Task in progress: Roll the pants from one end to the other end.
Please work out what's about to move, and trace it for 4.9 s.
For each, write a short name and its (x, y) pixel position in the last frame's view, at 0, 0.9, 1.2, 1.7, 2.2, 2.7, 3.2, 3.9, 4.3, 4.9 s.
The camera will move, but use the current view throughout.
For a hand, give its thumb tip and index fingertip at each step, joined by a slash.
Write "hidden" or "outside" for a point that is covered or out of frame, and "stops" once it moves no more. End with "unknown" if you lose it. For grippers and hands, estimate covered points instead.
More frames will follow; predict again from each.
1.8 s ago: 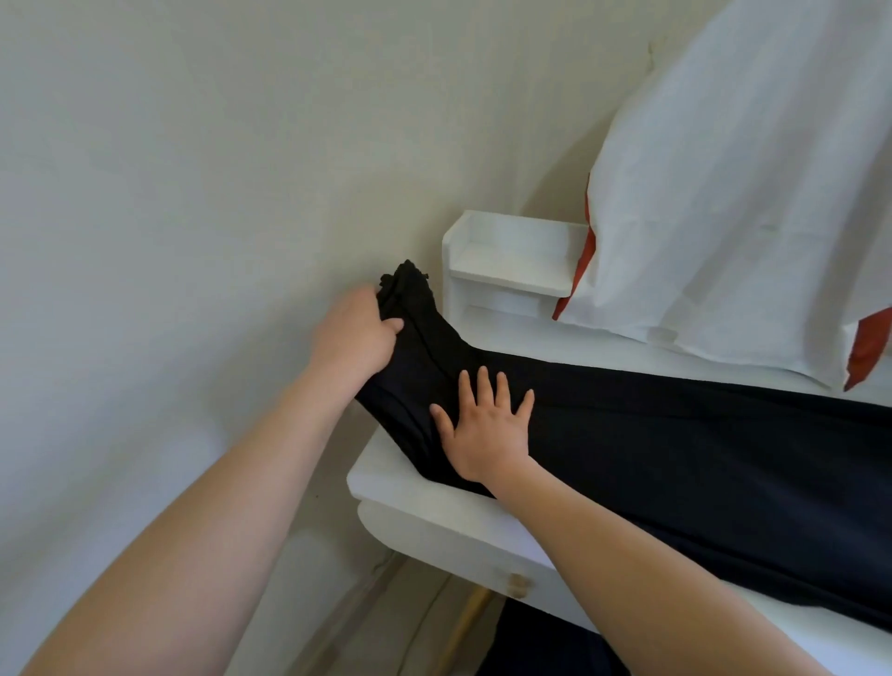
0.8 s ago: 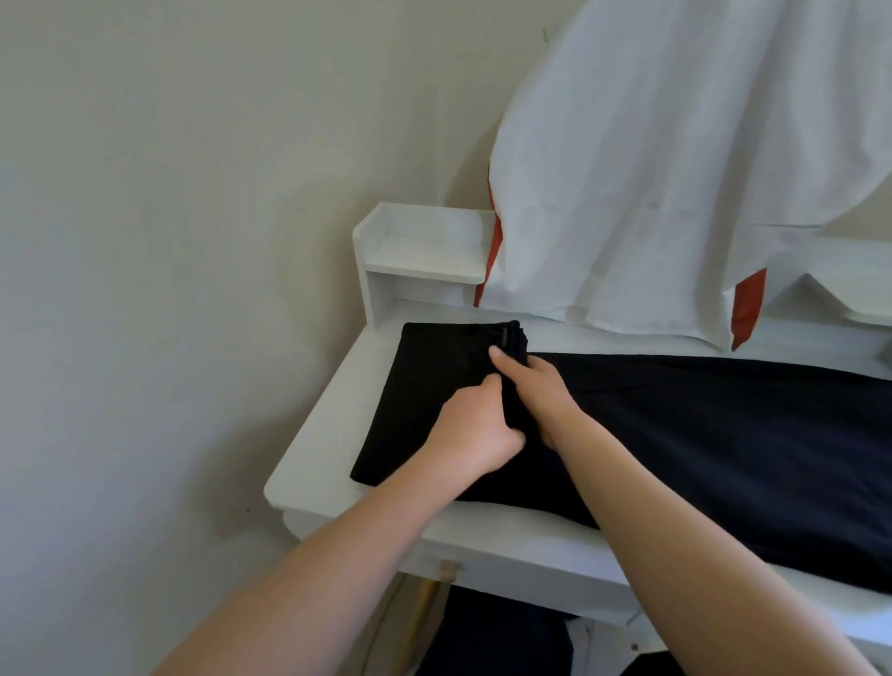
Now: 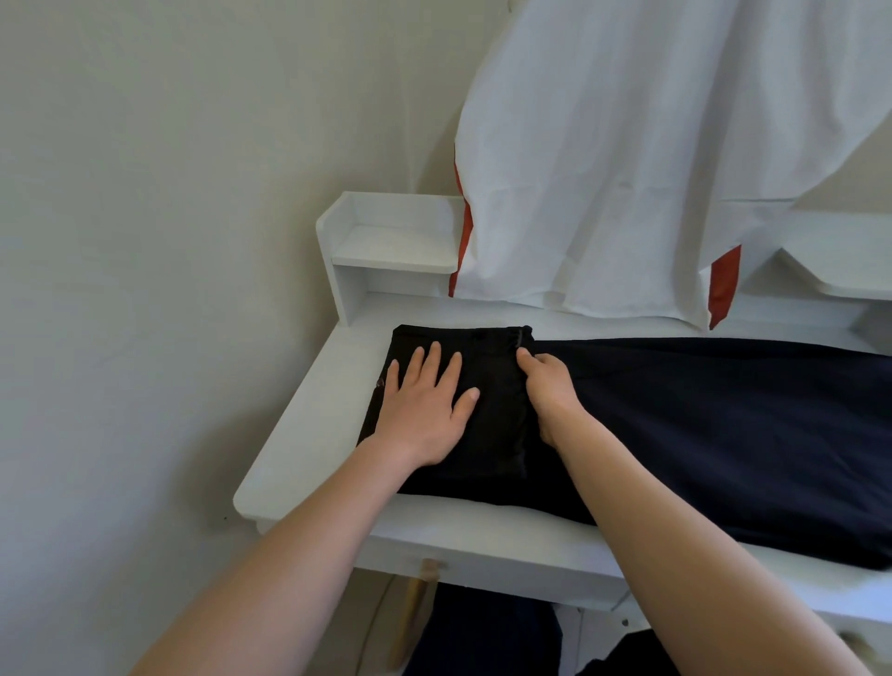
black drawstring pants: (648, 425) (640, 434) (644, 432) (612, 432) (566, 416) (572, 434) (555, 428) (606, 419) (608, 424) (629, 434)
left hand: (471, 387)/(456, 348) (477, 401)/(471, 360) (413, 373)/(378, 358) (360, 361)/(340, 377) (358, 375)/(351, 349) (477, 418)/(453, 377) (477, 417)/(443, 375) (603, 456)/(571, 401) (595, 428)/(573, 392) (641, 345)/(624, 335)
right hand: (518, 350)/(507, 365) (485, 398)/(508, 355) (476, 414)/(507, 367) (422, 413)/(459, 367) (421, 361)/(431, 352) (510, 342)/(531, 358) (504, 343)/(525, 340) (603, 347)/(614, 340) (607, 347)/(612, 321) (708, 450)/(685, 430)

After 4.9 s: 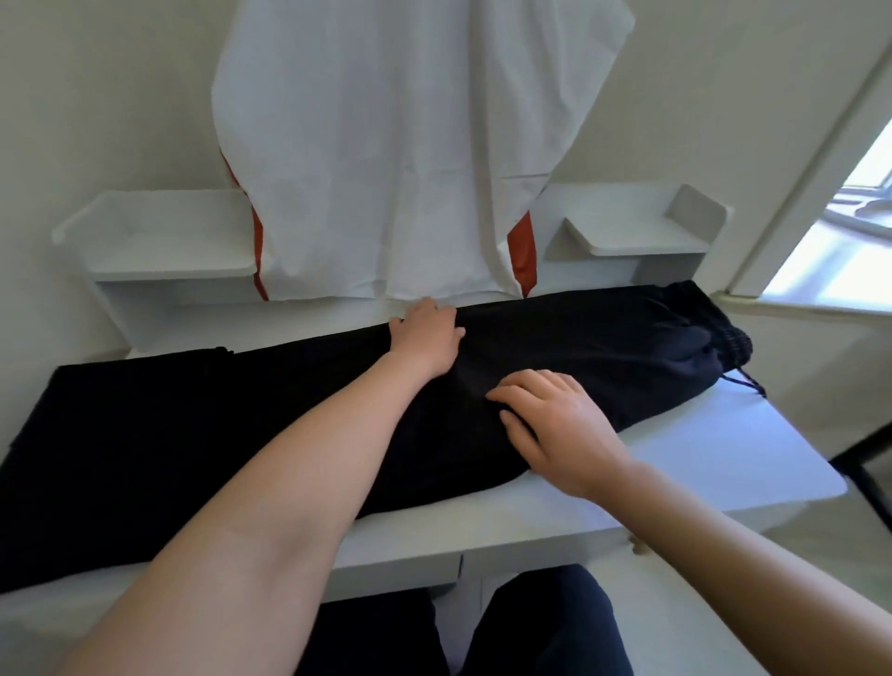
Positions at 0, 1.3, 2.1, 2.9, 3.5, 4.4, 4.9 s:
black drawstring pants: (453, 411) (446, 412) (439, 410) (441, 409) (437, 416) (397, 391) (459, 413)
left hand: (460, 323)/(448, 316) (456, 311)/(443, 319) (454, 311)/(442, 318) (455, 310)/(445, 315) (457, 305)/(445, 319) (390, 315)/(371, 322) (310, 341)/(293, 346)
right hand: (504, 413)/(490, 398) (518, 437)/(500, 410) (508, 432)/(492, 408) (501, 469)/(479, 419) (487, 505)/(482, 441) (400, 462)/(384, 418) (325, 427)/(351, 374)

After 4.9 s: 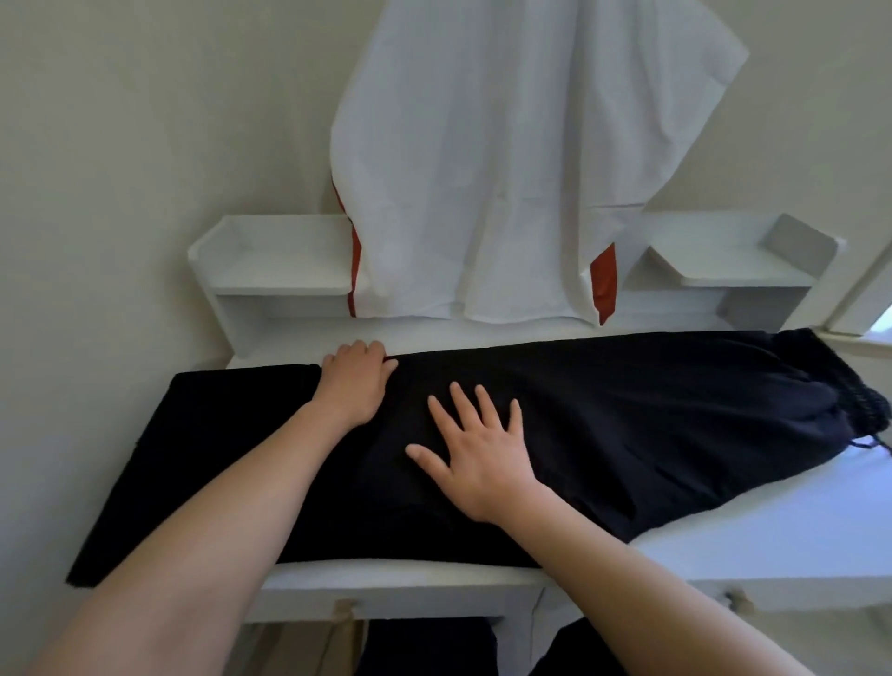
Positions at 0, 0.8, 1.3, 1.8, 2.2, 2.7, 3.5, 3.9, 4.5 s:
black drawstring pants: (537, 439) (479, 441) (473, 448) (472, 450) (440, 452) (456, 458) (511, 428) (509, 439) (504, 444)
left hand: (392, 357)/(375, 362) (313, 421)/(284, 399) (318, 416)/(287, 381) (181, 436)/(139, 445) (124, 411)/(112, 407) (223, 374)/(188, 352) (345, 414)/(326, 363) (359, 429)/(341, 381) (345, 427)/(339, 383)
right hand: (411, 443)/(432, 393) (316, 474)/(344, 405) (334, 461)/(339, 410) (265, 460)/(308, 393) (230, 471)/(269, 410) (259, 418)/(274, 382) (386, 395)/(378, 398) (363, 386)/(384, 346) (355, 455)/(383, 399)

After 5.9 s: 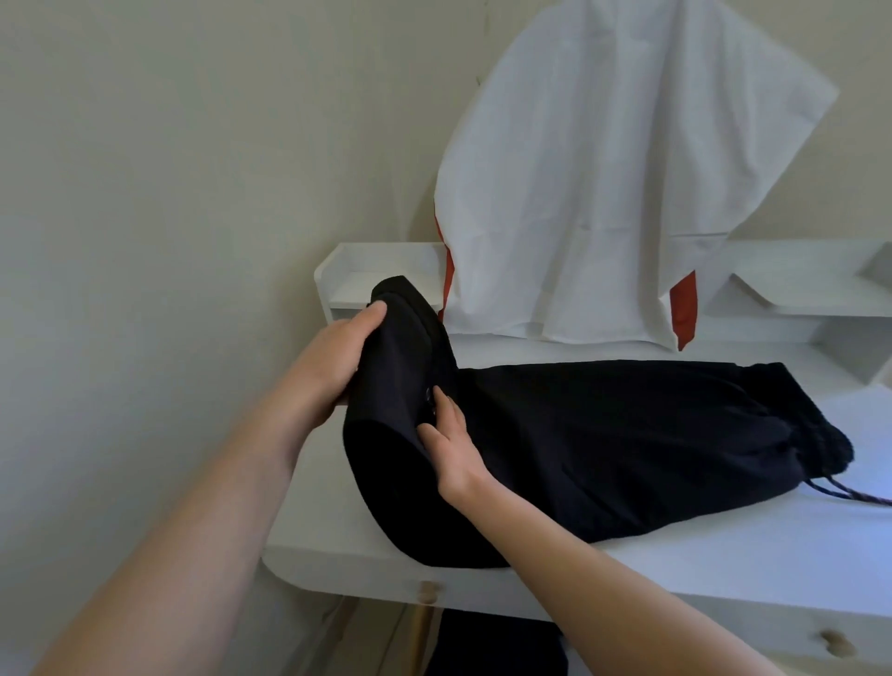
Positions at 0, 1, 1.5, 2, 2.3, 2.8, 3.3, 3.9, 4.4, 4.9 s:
black drawstring pants: (564, 446) (577, 448) (581, 459) (612, 427) (614, 428) (625, 432) (631, 434) (528, 443) (590, 426) (624, 447)
left hand: (390, 307)/(407, 333) (532, 374)/(510, 337) (529, 400)/(506, 357) (537, 421)/(517, 376) (534, 422)/(516, 377) (493, 411)/(496, 375) (469, 393)/(469, 406) (508, 325)/(505, 335) (612, 340)/(582, 345) (682, 391)/(654, 386)
right hand: (418, 426)/(434, 385) (547, 345)/(514, 370) (537, 375)/(556, 366) (522, 388)/(519, 365) (529, 400)/(529, 370) (541, 428)/(546, 385) (546, 420)/(555, 385) (517, 407)/(516, 379) (691, 400)/(683, 410) (711, 426)/(703, 408)

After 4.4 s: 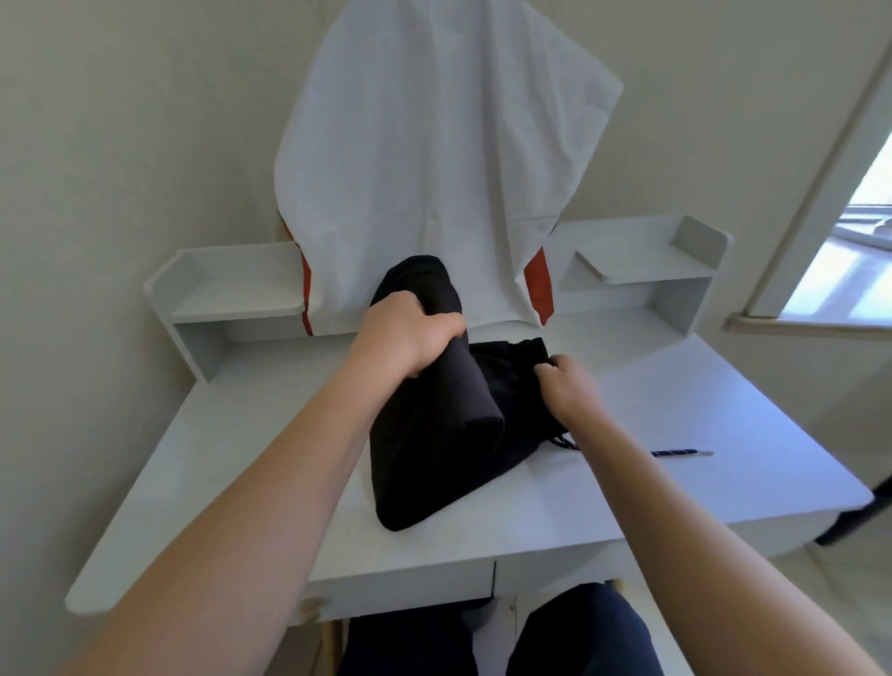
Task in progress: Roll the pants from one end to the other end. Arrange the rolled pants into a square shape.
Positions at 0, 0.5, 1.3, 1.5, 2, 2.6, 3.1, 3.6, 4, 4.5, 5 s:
black drawstring pants: (453, 411) (486, 425) (458, 410) (461, 412) (452, 409) (455, 412) (457, 407) (454, 405) (473, 408) (514, 420) (503, 425)
left hand: (456, 326)/(428, 334) (529, 365)/(506, 364) (462, 358)/(454, 365) (467, 358)/(459, 366) (464, 357)/(461, 362) (475, 362)/(472, 366) (473, 357)/(468, 363) (468, 349)/(458, 355) (506, 334)/(488, 336) (560, 354)/(532, 355) (543, 367)/(543, 330)
right hand: (543, 371)/(538, 381) (561, 393)/(557, 377) (561, 423)/(572, 426) (545, 378)/(546, 385) (523, 340)/(521, 339) (553, 418)/(544, 413) (568, 447)/(590, 452) (580, 417)/(554, 390) (577, 393)/(558, 374) (568, 370)/(541, 389) (552, 362)/(553, 373)

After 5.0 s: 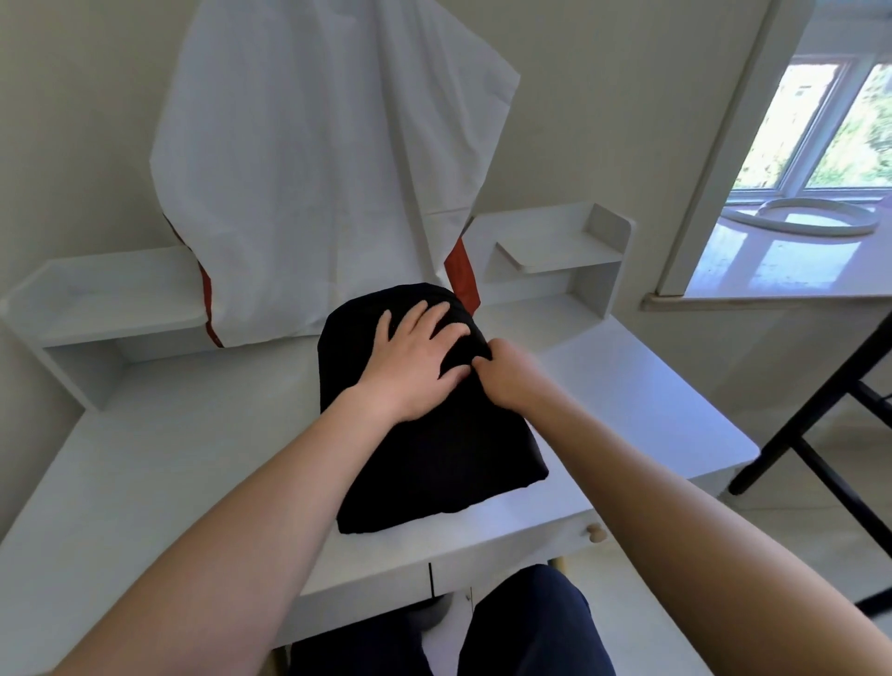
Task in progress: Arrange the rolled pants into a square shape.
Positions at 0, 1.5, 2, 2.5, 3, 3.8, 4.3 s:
black drawstring pants: (432, 425) (422, 423) (410, 409) (418, 413) (416, 418) (418, 419) (449, 400)
left hand: (466, 363)/(465, 325) (388, 370)/(373, 335) (408, 391)/(406, 350) (313, 401)/(281, 405) (298, 406)/(298, 432) (382, 392)/(348, 350) (359, 366)/(344, 360)
right hand: (475, 357)/(478, 367) (450, 365)/(485, 330) (409, 393)/(420, 347) (520, 398)/(555, 377) (529, 395)/(527, 376) (448, 389)/(489, 346) (523, 354)/(541, 338)

